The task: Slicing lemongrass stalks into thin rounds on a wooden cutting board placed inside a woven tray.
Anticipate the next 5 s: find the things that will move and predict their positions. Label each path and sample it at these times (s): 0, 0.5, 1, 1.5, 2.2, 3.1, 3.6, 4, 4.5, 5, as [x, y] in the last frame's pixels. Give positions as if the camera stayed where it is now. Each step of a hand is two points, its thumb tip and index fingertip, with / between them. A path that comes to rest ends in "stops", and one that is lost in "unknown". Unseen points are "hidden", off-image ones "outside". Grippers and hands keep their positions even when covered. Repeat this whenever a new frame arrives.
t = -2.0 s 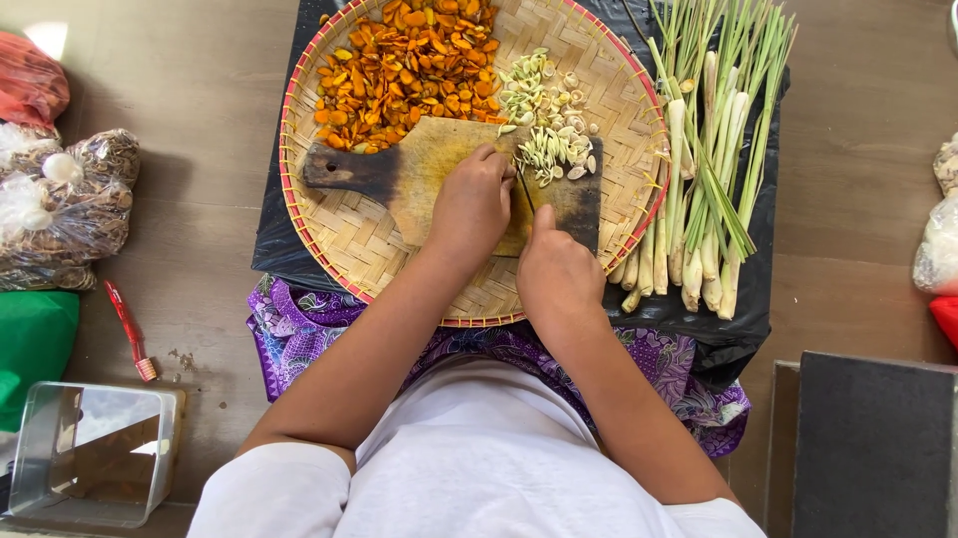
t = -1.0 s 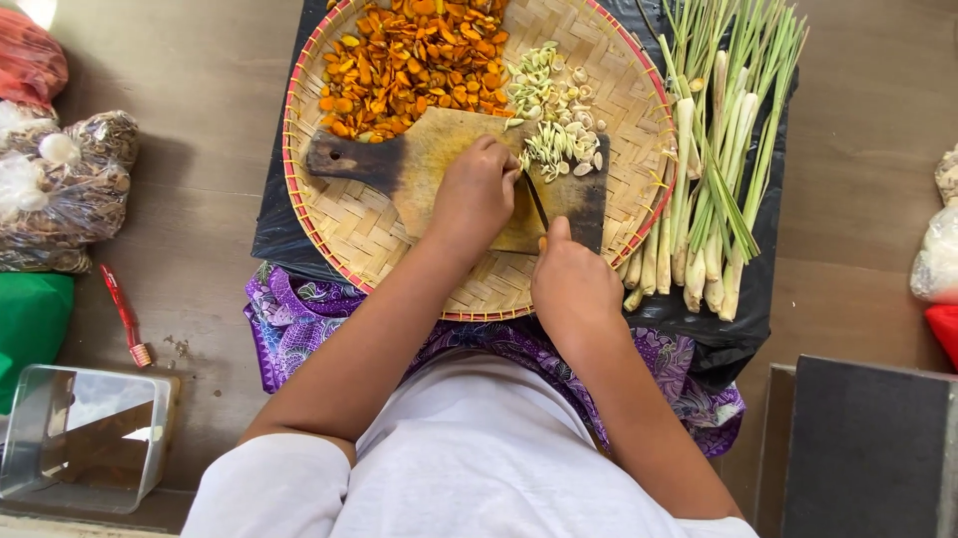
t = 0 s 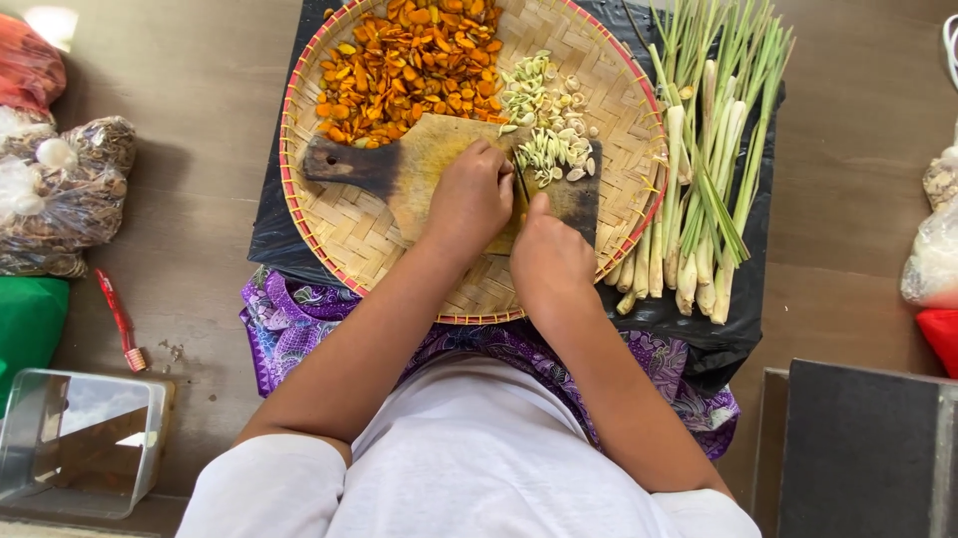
small knife with dark blade and wooden handle: [530, 205] [539, 202] [530, 201] [532, 216] [531, 211] [541, 220] [529, 209] [534, 224] stops
right hand: [528, 220]/[543, 222] [536, 216]/[549, 224] [528, 221]/[545, 215] [533, 239]/[551, 220] [531, 228]/[544, 231] [540, 232]/[553, 240] [530, 229]/[546, 222] [533, 246]/[551, 234] [535, 246]/[552, 238] [540, 238]/[552, 242]

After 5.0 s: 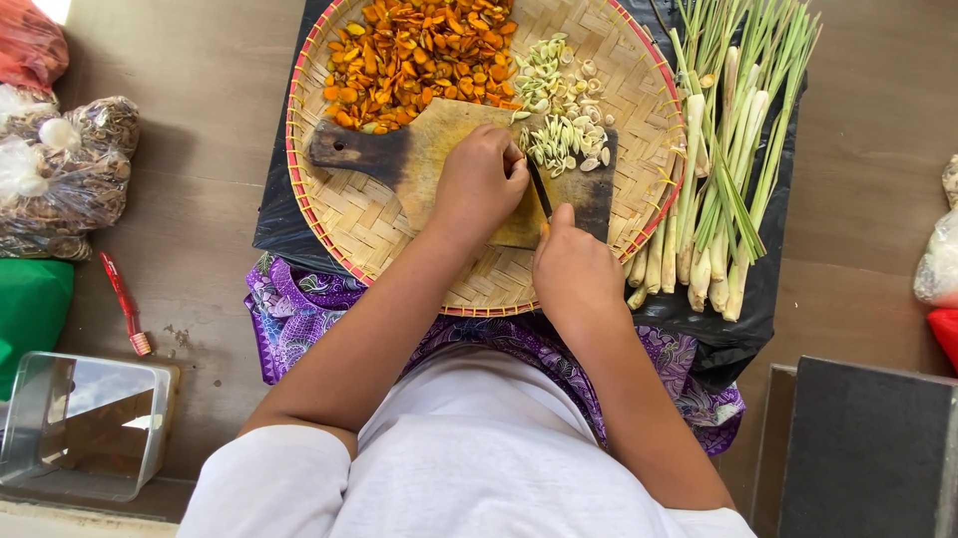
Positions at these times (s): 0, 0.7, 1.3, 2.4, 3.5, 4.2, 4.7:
small knife with dark blade and wooden handle: [549, 215] [544, 213] [541, 215] [571, 208] [528, 213] stops
handful of sliced lemongrass rounds: [569, 143] [569, 143] [569, 143] [569, 143] [569, 143] [559, 95] [555, 83]
left hand: [515, 165]/[511, 169] [515, 164]/[513, 168] [514, 163]/[512, 166] [501, 150]/[521, 128] [501, 120]/[515, 91] [535, 96]/[539, 80] [536, 67]/[538, 67]
right hand: [549, 231]/[560, 235] [541, 228]/[555, 231] [542, 238]/[560, 226] [573, 226]/[573, 202] [589, 184]/[627, 118] [567, 110]/[568, 75] [588, 103]/[567, 70]

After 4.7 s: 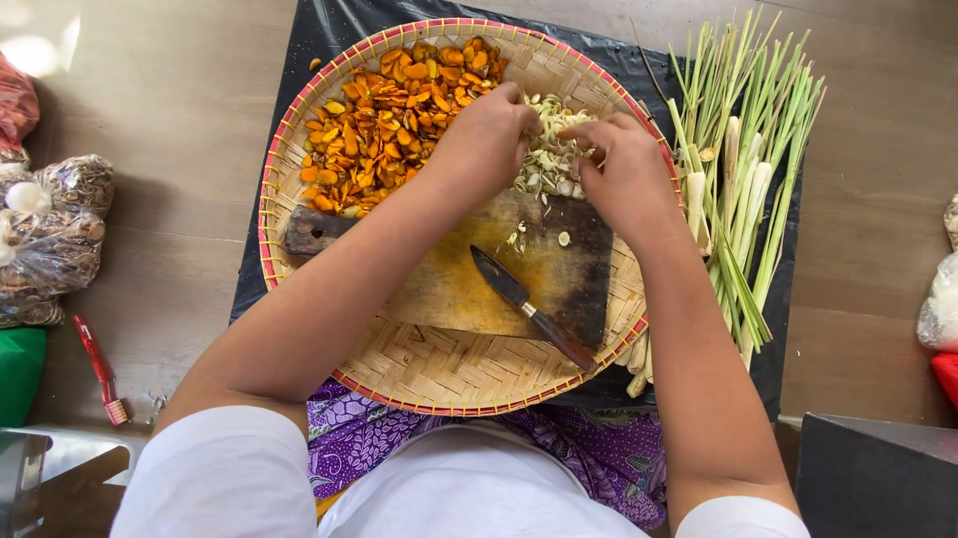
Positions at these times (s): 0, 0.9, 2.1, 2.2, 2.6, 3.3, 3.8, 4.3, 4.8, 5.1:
small knife with dark blade and wooden handle: [527, 308] [527, 308] [527, 308] [527, 308] [527, 308] [527, 308] [527, 308] [527, 308] [579, 283] [562, 272]
whole lemongrass stalk: hidden hidden hidden hidden hidden hidden [583, 185] [539, 151] [548, 183] [560, 200]
left hand: [533, 133]/[535, 132] [502, 183]/[517, 189] [500, 236]/[523, 212] [515, 243]/[536, 220] [567, 243]/[585, 228] [556, 277]/[570, 240] [587, 215]/[586, 215] [516, 185]/[528, 191] [487, 210]/[493, 197] [501, 223]/[513, 214]
right hand: [586, 168]/[564, 137] [579, 207]/[558, 192] [590, 232]/[576, 201] [628, 223]/[618, 190] [613, 226]/[607, 204] [601, 248]/[607, 245] [598, 253]/[595, 244] [523, 289]/[549, 261] [597, 297]/[591, 268] [575, 282]/[569, 247]

